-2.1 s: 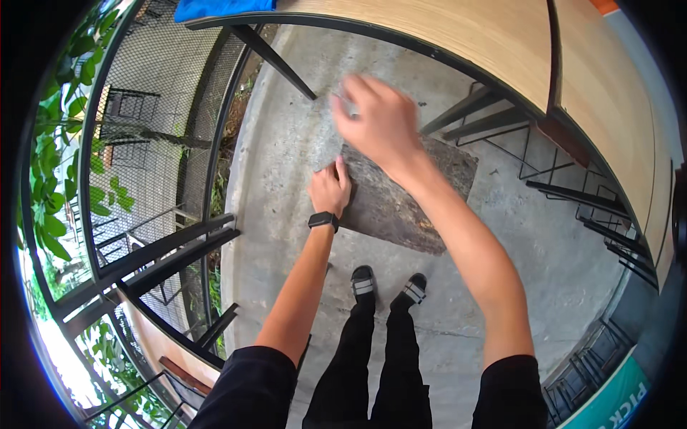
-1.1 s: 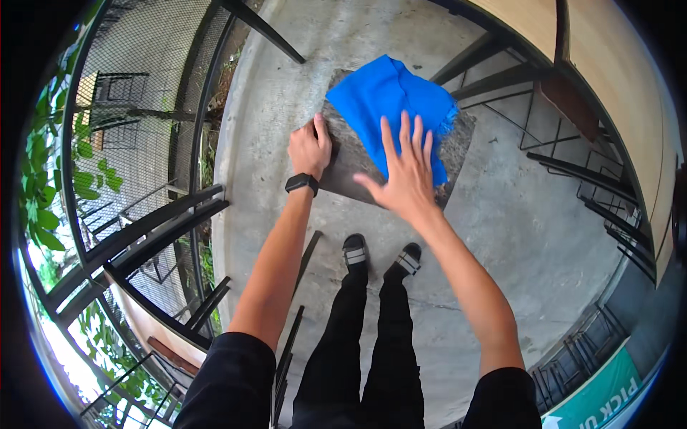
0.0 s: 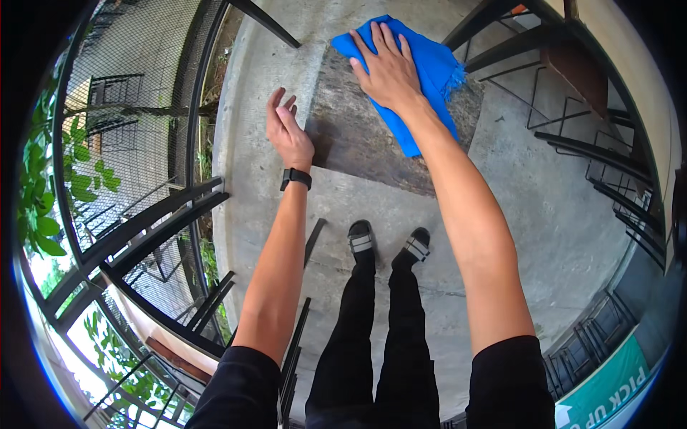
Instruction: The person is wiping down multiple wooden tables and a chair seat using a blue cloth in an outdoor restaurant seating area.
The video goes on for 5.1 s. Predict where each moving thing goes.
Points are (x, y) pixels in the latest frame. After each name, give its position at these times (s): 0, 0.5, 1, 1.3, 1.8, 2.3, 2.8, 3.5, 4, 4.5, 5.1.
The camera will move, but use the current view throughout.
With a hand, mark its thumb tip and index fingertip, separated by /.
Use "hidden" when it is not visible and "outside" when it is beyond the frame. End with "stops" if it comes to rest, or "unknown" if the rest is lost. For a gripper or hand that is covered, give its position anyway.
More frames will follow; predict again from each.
blue cloth: (408, 73) (419, 95) (398, 111) (356, 116) (355, 111) (450, 114) (452, 120) (451, 150) (370, 140) (440, 154) (452, 109)
left hand: (271, 107)/(277, 90) (254, 91)/(315, 96) (262, 100)/(311, 98) (278, 114)/(289, 108) (270, 103)/(285, 99) (292, 101)/(295, 102) (286, 107)/(294, 99) (283, 109)/(297, 99) (251, 111)/(288, 97) (281, 108)/(298, 97) (294, 111)/(300, 101)
right hand: (346, 66)/(346, 35) (349, 95)/(350, 60) (330, 110)/(334, 74) (298, 114)/(312, 79) (291, 101)/(307, 65) (410, 68)/(435, 48) (398, 89)/(419, 59) (410, 121)/(432, 92) (320, 143)/(329, 105) (412, 128)/(441, 105) (404, 86)/(414, 57)

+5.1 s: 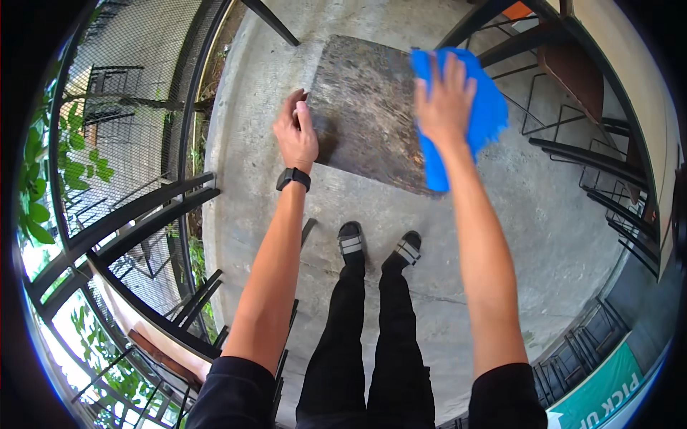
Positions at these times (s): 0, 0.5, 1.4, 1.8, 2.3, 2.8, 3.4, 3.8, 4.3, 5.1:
blue cloth: (457, 107) (367, 108) (378, 139) (384, 170) (408, 134) outside outside (309, 10) stops
stool with worn dark wooden seat: (389, 114) (389, 114) (389, 114) (389, 114) (389, 114) (389, 114) (389, 114) (389, 114) (391, 106) (383, 99)
left hand: (298, 100)/(304, 91) (307, 97)/(298, 88) (328, 144)/(305, 132) (341, 175)/(329, 165) (346, 145)/(340, 124) outside outside outside (336, 88)/(311, 86) (326, 79)/(297, 95)
right hand: (410, 82)/(422, 54) (322, 129)/(309, 93) (400, 191)/(397, 196) (411, 205)/(420, 198) (463, 188)/(470, 178) outside outside outside (433, 126)/(449, 131) (429, 115)/(439, 123)

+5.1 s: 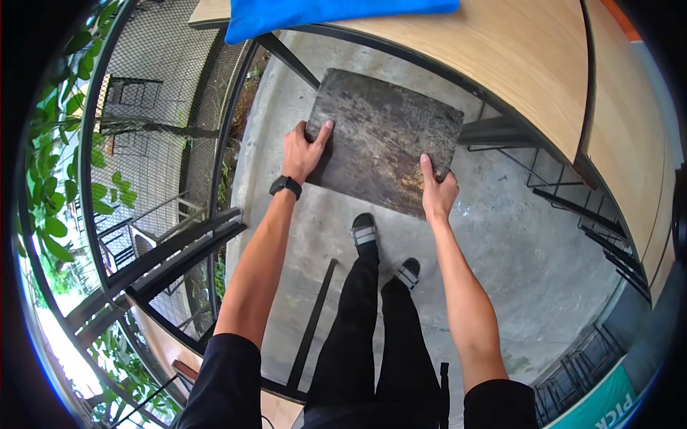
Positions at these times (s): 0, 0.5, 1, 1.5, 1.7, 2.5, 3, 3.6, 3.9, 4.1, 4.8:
blue cloth: (333, 9) (333, 9) (333, 9) (333, 9) (333, 9) (422, 43) (417, 71) outside outside outside outside
stool with worn dark wooden seat: (382, 139) (380, 127) (384, 125) (380, 124) (380, 124) (380, 124) hidden hidden hidden hidden hidden
left hand: (330, 122)/(306, 135) (332, 93)/(321, 85) (344, 87)/(340, 74) (305, 123)/(298, 117) (209, 117)/(212, 117) (196, 35)/(203, 43) (203, 26)/(211, 42) (207, 36)/(210, 52) (213, 40)/(213, 57) (210, 40)/(209, 59) (198, 33)/(208, 43)
right hand: (423, 155)/(433, 162) (430, 128)/(444, 119) (446, 128)/(462, 115) (396, 198)/(410, 186) (301, 198)/(303, 177) (319, 47)/outside (321, 44)/outside outside unknown

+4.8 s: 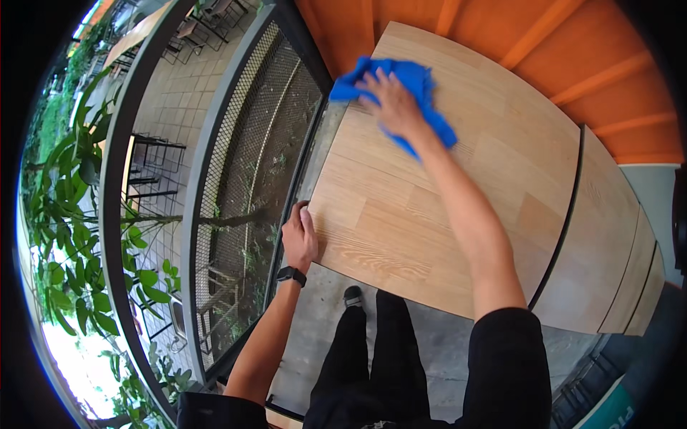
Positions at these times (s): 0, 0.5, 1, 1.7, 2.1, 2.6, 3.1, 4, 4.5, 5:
blue cloth: (395, 99) (351, 233) (414, 163) (439, 78) (398, 185) (370, 293) (475, 72) (404, 196) (371, 306) (505, 80)
left hand: (308, 207)/(305, 202) (267, 167)/(313, 178) (313, 163)/(317, 171) (317, 167)/(319, 177) (307, 162)/(315, 167) (319, 155)/(322, 172) (320, 164)/(321, 181) (309, 160)/(310, 181) (317, 153)/(316, 173) (313, 161)/(311, 184)
right hand: (360, 100)/(359, 83) (333, 254)/(317, 230) (402, 171)/(387, 139) (410, 79)/(407, 59) (384, 212)/(365, 177) (358, 309)/(341, 285) (465, 61)/(455, 36) (392, 217)/(376, 182) (370, 316)/(356, 292) (493, 80)/(487, 54)

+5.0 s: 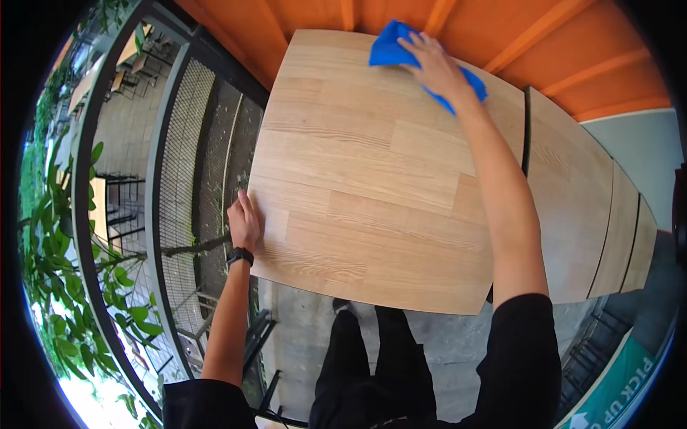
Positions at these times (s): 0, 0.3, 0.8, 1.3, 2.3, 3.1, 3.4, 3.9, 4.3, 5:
blue cloth: (424, 62) (425, 65) (399, 144) (353, 292) (453, 73) (407, 250) (380, 318) (434, 192) (470, 77) (458, 181)
left hand: (239, 189)/(246, 209) (236, 190)/(241, 212) (236, 186)/(243, 202) (235, 180)/(242, 194) (231, 190)/(238, 205) (240, 182)/(233, 178) (302, 186)/(285, 165) (305, 195)/(288, 169) unknown
right hand: (406, 66)/(395, 40) (402, 67)/(399, 44) (383, 156)/(370, 127) (350, 310)/(330, 287) (433, 75)/(433, 52) (397, 268)/(383, 240) (374, 334)/(358, 314) (435, 212)/(427, 175) (456, 78)/(458, 57) (446, 196)/(438, 168)

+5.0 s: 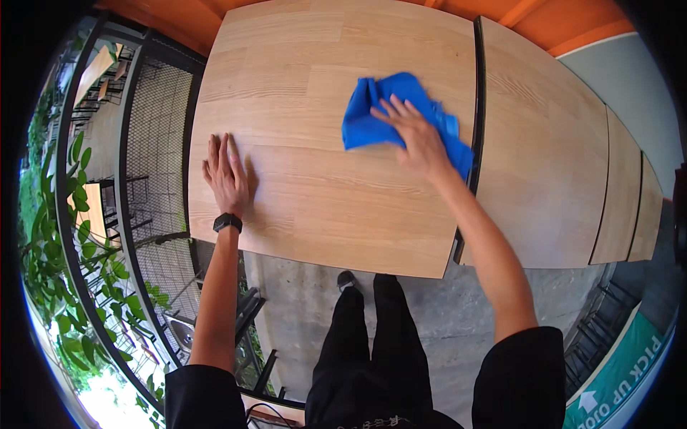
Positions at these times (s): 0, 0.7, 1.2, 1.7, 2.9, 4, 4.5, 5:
blue cloth: (403, 120) (350, 292) (453, 27) (453, 65) (351, 229) (407, 111) (350, 271) (318, 119)
right hand: (392, 140)/(374, 109) (370, 303)/(343, 275) (439, 29)/(434, 7) (439, 74)/(435, 50) (373, 248)/(351, 211) (397, 136)/(376, 98) (347, 290)/(324, 260) (332, 144)/(312, 97)

